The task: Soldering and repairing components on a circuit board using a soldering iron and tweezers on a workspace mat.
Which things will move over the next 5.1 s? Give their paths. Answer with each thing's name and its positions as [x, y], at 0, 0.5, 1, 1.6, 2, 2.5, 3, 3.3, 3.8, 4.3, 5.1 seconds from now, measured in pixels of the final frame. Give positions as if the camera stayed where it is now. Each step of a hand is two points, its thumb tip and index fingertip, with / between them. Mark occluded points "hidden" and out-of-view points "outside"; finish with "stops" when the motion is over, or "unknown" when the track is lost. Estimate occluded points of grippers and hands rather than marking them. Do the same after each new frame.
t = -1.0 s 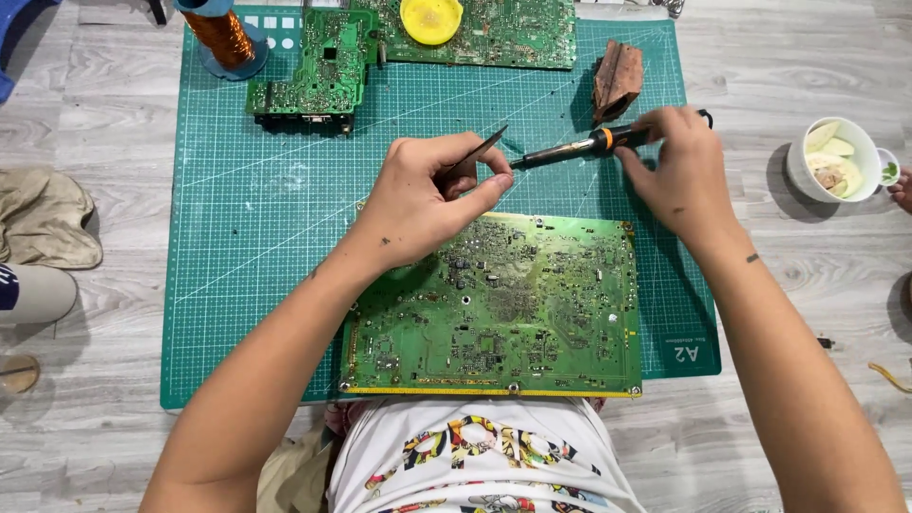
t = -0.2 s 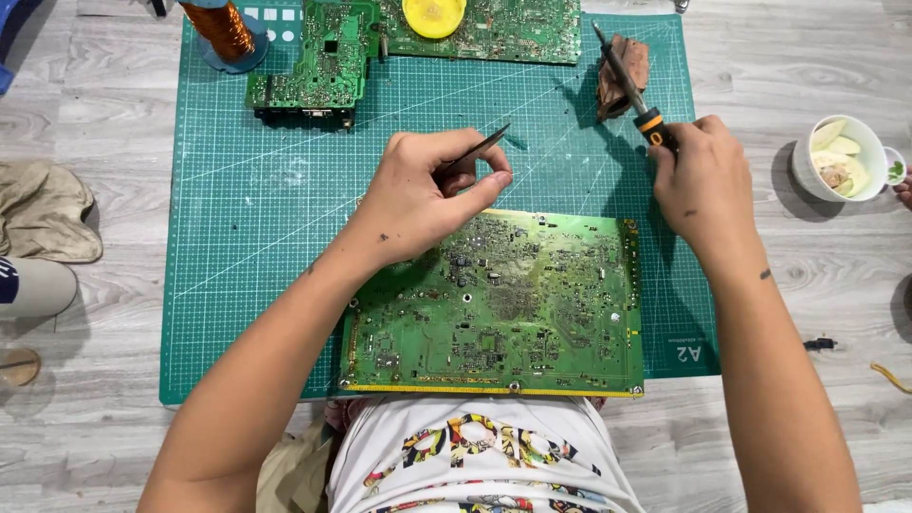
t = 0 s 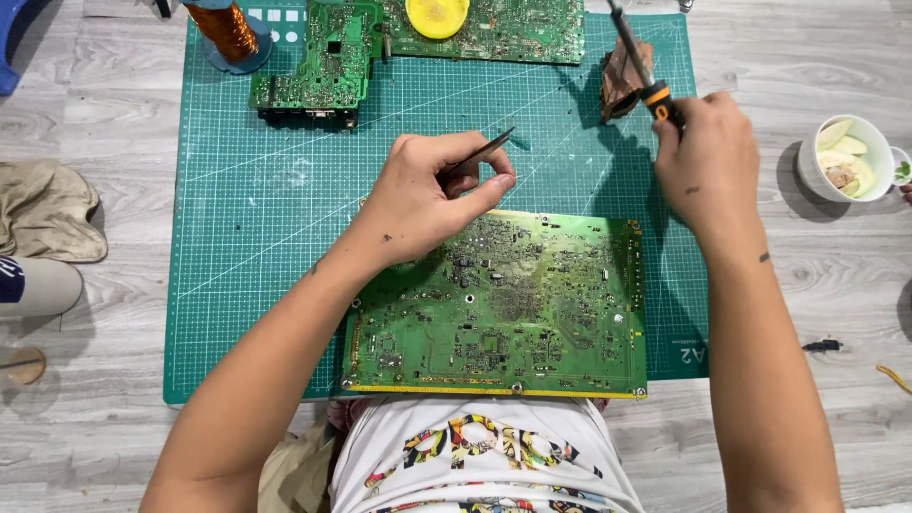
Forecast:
black and orange soldering iron: [657, 100] [647, 100] [639, 111] [641, 111] [653, 115] stops
black tweezers: [480, 152] [482, 155] [484, 159] [479, 159] [479, 156] [465, 176] [490, 239] [492, 238] [492, 233] [495, 217] [493, 229]
small piece of thin wire: hidden hidden hidden hidden hidden [525, 192] [526, 212] [527, 218] [526, 214] [521, 205] [530, 205]
left hand: [502, 184]/[507, 181] [499, 186]/[509, 183] [500, 189]/[509, 187] [503, 189]/[504, 184] [512, 192]/[515, 185] [508, 201]/[509, 191] [513, 216]/[510, 212] [512, 218]/[507, 217] [516, 223]/[504, 217] [507, 212]/[506, 205] [512, 226]/[518, 213]
right hand: [669, 122]/[675, 112] [656, 122]/[667, 105] [631, 137]/[666, 108] [654, 118]/[694, 68] [557, 175]/[570, 135] [529, 196]/[562, 163] [536, 203]/[575, 166] [537, 209]/[575, 162] [531, 211]/[563, 163] [527, 205]/[547, 161] [528, 211]/[530, 172]

